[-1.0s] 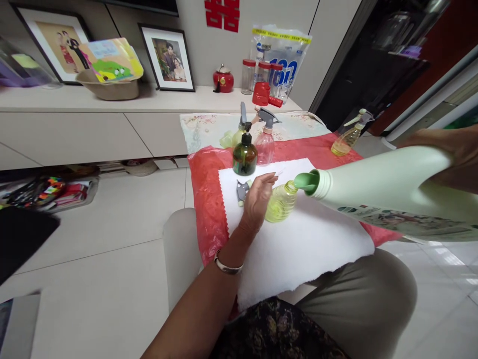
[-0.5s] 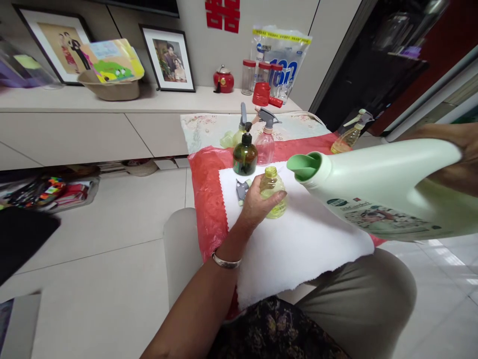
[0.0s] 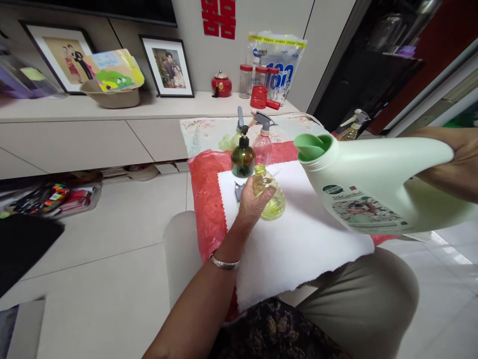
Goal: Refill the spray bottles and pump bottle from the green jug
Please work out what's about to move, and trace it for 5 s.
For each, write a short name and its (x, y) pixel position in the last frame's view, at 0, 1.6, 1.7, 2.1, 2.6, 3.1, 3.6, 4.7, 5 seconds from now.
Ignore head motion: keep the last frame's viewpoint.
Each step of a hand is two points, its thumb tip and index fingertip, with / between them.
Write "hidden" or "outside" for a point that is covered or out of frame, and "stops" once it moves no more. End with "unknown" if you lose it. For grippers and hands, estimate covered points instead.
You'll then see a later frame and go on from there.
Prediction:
pale green detergent jug: (381, 187) hidden (315, 144) (316, 137) stops
yellow translucent spray bottle: (268, 194) (282, 200) stops
grey and pale green trigger spray head: (239, 192) (239, 192) (239, 192) (239, 192) (239, 192) (267, 142) (431, 64) (315, 154) (311, 164)
left hand: (274, 186)/(265, 178) (300, 216)/(286, 187) (300, 217)/(287, 188) (301, 217)/(287, 188) (301, 219)/(290, 188) (302, 218)/(290, 190) (300, 213)/(290, 188) stops

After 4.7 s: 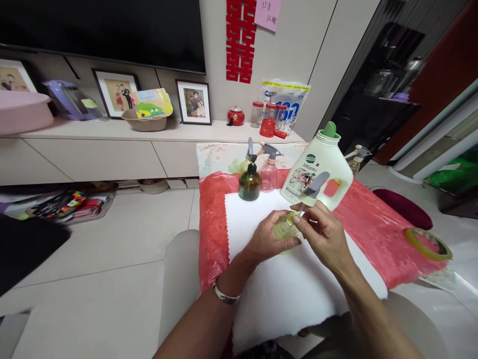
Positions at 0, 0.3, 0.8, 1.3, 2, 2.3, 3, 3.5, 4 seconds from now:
grey and pale green trigger spray head: (315, 187) (312, 197) (312, 199) (307, 200) (308, 203) (308, 203) (305, 208) stops
left hand: (303, 244)/(293, 215) (303, 243)/(293, 215) (303, 243)/(293, 216) (304, 244)/(290, 203) (301, 242)/(293, 206) (301, 244)/(292, 208) (298, 239)/(290, 209) (295, 234)/(290, 211) (294, 231)/(289, 212)
right hand: (296, 218)/(294, 216) (298, 220)/(293, 220) (297, 227)/(297, 212) (299, 234)/(298, 213) (303, 232)/(299, 220) (307, 226)/(308, 223) (301, 222)/(297, 217) (297, 219)/(295, 219) (297, 221)/(293, 220)

